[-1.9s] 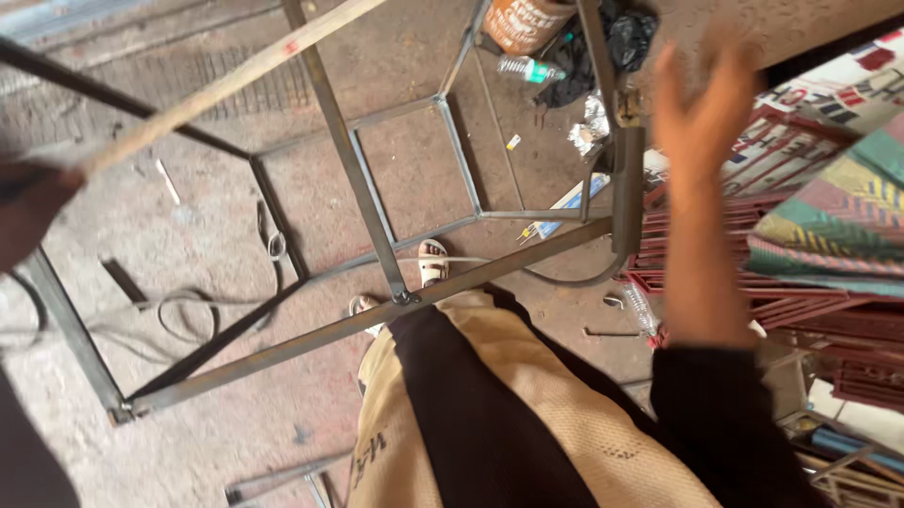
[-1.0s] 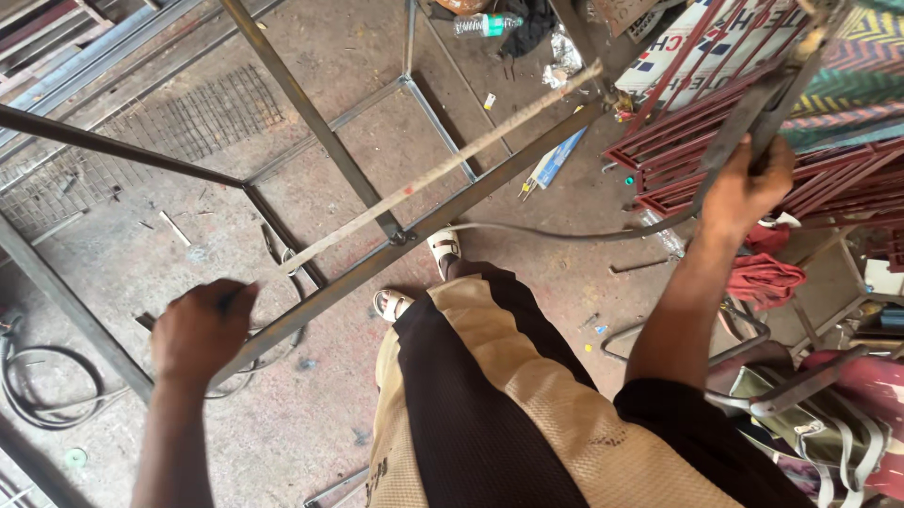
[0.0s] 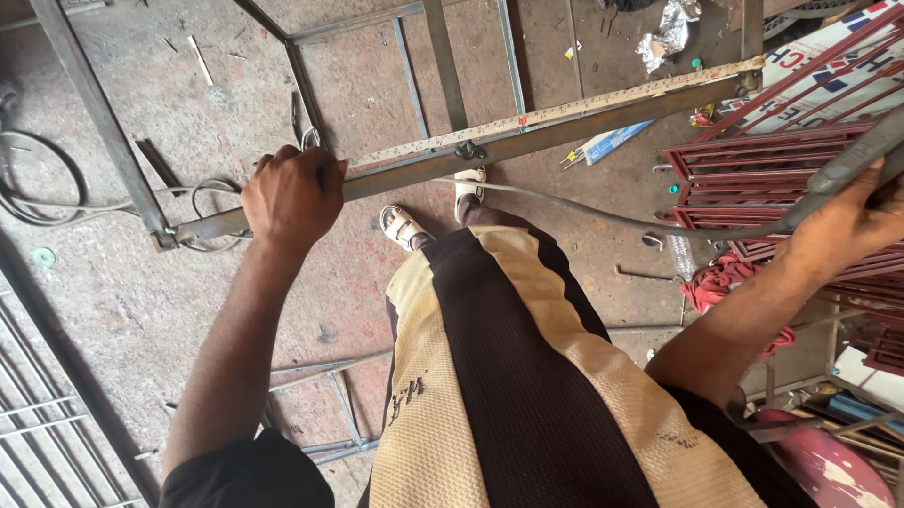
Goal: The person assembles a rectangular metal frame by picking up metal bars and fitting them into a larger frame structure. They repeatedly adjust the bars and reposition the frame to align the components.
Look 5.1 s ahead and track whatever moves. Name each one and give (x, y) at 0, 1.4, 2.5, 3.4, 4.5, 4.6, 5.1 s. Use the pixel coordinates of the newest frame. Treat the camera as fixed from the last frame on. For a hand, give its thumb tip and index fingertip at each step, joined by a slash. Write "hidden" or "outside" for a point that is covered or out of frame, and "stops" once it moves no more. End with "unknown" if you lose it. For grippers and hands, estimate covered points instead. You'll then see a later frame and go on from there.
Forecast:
blue tape measure: (322, 176) (225, 175) (239, 164) (250, 237) (410, 436) (405, 441) (456, 364)
welding electrode holder with cable: (862, 158) (799, 5) (776, 16) (774, 23) (841, 58) (883, 152) (621, 305)
left hand: (341, 165)/(330, 168) (234, 142)/(248, 147) (247, 132)/(245, 139) (257, 216)/(249, 213) (401, 428)/(400, 424) (399, 424)/(398, 419) (466, 358)/(462, 334)
right hand: (875, 165)/(873, 161) (757, 51)/(784, 45) (722, 65)/(800, 41) (767, 172)/(835, 156) (833, 105)/(865, 89) (866, 170)/(859, 154) (614, 309)/(604, 311)

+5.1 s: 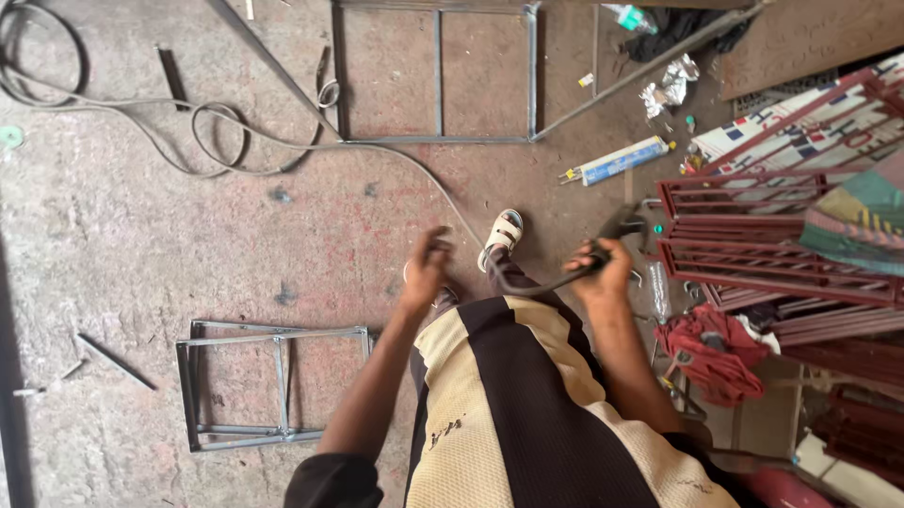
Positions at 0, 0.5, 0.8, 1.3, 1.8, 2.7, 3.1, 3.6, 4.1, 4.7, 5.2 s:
blue tape measure: (432, 257) (440, 299) (412, 314) (320, 367) (186, 372) outside outside outside (122, 164) (118, 170) (134, 131)
welding electrode holder with cable: (610, 240) (559, 193) (653, 192) (609, 217) (12, 436) (232, 271) (164, 224) (99, 200) stops
left hand: (445, 250)/(446, 226) (465, 299)/(461, 289) (434, 310)/(429, 304) (346, 338)/(328, 339) (23, 478)/outside outside (8, 275)/(0, 296) outside (136, 151)/(142, 165) (126, 158)/(137, 164) (152, 120)/(161, 127)
right hand: (603, 239)/(592, 242) (556, 205)/(541, 207) (647, 202)/(628, 201) (588, 212)/(588, 219) (337, 227)/(334, 235) (406, 149)/(412, 151) (406, 227)/(414, 228) (343, 211)/(368, 206) (379, 209)/(393, 203) (316, 146)/(332, 125) (314, 97)/(320, 75)

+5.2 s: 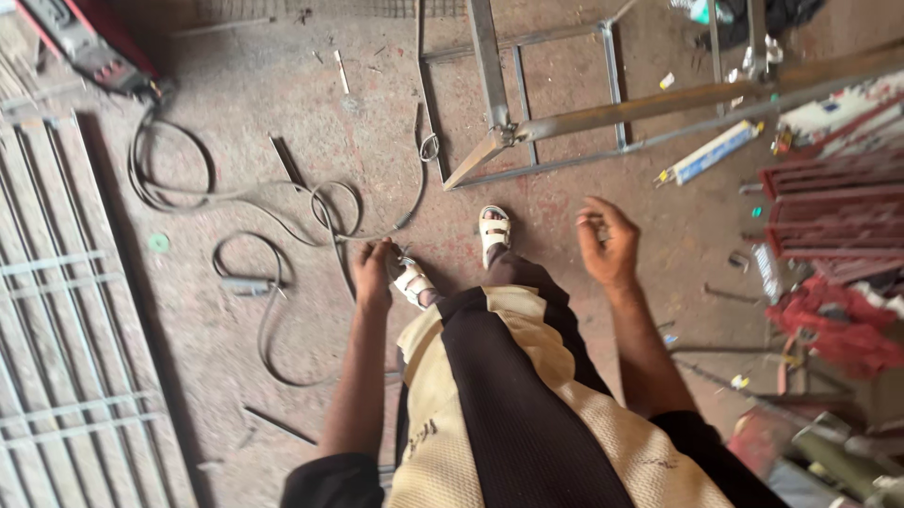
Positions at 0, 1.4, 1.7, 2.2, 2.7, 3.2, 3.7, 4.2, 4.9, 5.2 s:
blue tape measure: (373, 254) (446, 249) (439, 236) (430, 238) (432, 207) (440, 195) (403, 266) (283, 389) (267, 368) (336, 330)
left hand: (386, 241)/(391, 245) (278, 335)/(265, 318) (310, 293)/(303, 274) (343, 269)/(349, 251) (340, 290)/(343, 269) (340, 280)/(346, 260) (350, 257)/(376, 246) (260, 380)/(272, 372) (233, 353)/(251, 349) (310, 314)/(324, 312)
right hand: (587, 217)/(590, 197) (428, 236)/(428, 224) (426, 224)/(432, 214) (407, 215)/(411, 219) (400, 201)/(406, 205) (400, 187)/(392, 162) (335, 244)/(323, 215) (567, 146)/(573, 102) (563, 212)/(568, 186) (603, 211)/(608, 188)

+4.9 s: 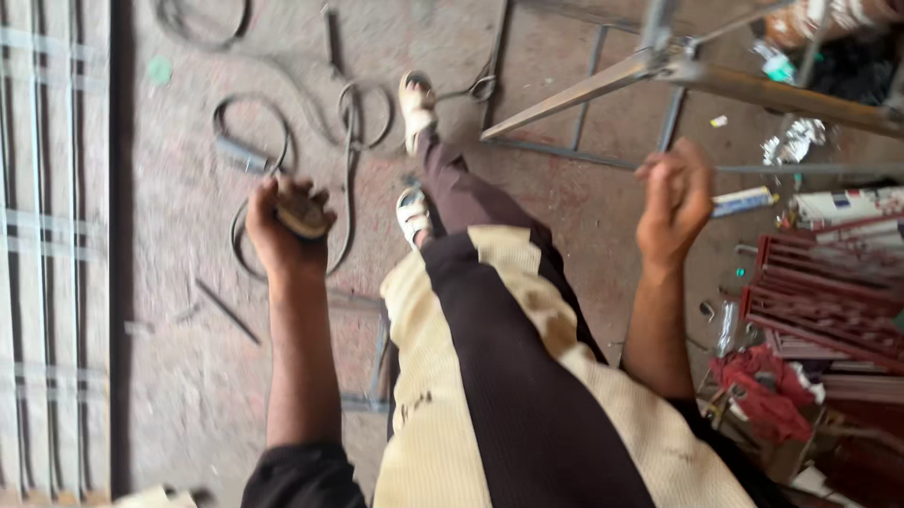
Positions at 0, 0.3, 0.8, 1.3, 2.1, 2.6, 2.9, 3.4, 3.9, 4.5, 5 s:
blue tape measure: (299, 216) (376, 210) (450, 146) outside outside outside outside (703, 285) (843, 299) (799, 269) (819, 280)
left hand: (271, 184)/(289, 189) (359, 181)/(374, 186) (436, 103)/(447, 110) outside outside outside outside (758, 305)/(750, 292) outside outside (888, 312)/(874, 301)
right hand: (666, 170)/(682, 145) (701, 184)/(715, 164) (699, 174)/(699, 162) (493, 103)/(498, 99) (431, 3)/(442, 5) (456, 15)/(469, 12) (544, 157)/(553, 155) (723, 329)/(694, 284) (874, 316)/(853, 287) (788, 252)/(792, 259) (807, 267)/(804, 277)

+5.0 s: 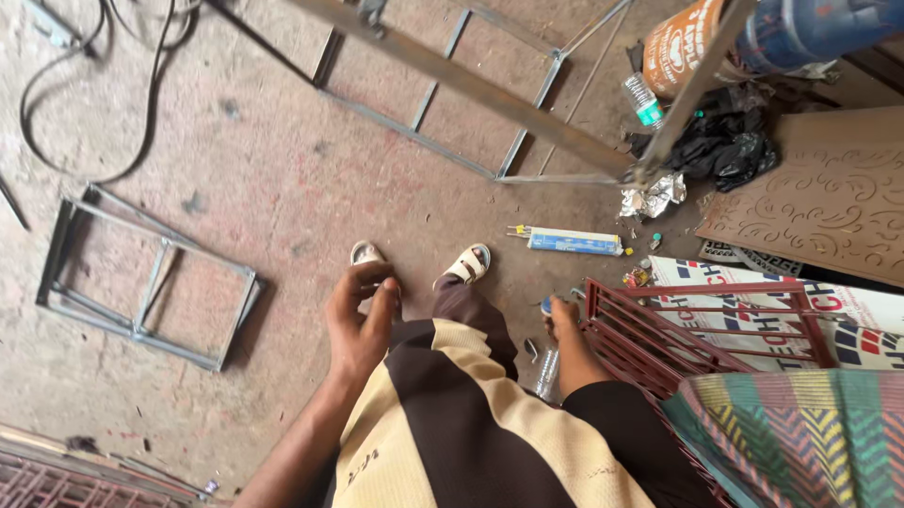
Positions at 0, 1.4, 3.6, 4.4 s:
large welded metal frame: (466, 78) (466, 78) (380, 172) (387, 210)
blue tape measure: (549, 306) (525, 273) stops
left hand: (391, 285)/(388, 270) (207, 239)/(211, 229) (234, 278)/(226, 288) (240, 321)/(236, 325)
right hand: (549, 291)/(546, 302) (544, 259)/(544, 249) (586, 114)/(605, 97) (501, 223)/(515, 231)

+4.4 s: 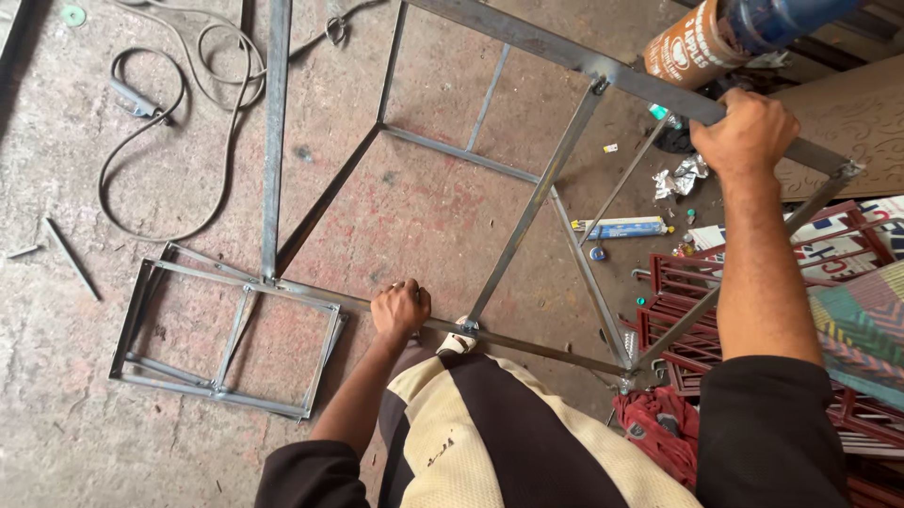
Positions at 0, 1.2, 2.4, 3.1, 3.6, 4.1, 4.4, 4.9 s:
large welded metal frame: (494, 190) (473, 223) (451, 277) (451, 272) (483, 244) (491, 195) stops
left hand: (419, 286)/(411, 293) (393, 146)/(400, 141) (333, 355)/(340, 361) (347, 376)/(351, 378) (415, 306)/(418, 311) (357, 402)/(364, 400) (282, 428)/(288, 421) (194, 423)/(200, 416)
right hand: (701, 114)/(719, 114) (629, 249)/(655, 247) (534, 443)/(511, 424) (526, 403)/(508, 415) (570, 310)/(555, 319) (535, 330)/(552, 344) (438, 332)/(437, 338) (432, 321)/(436, 327)

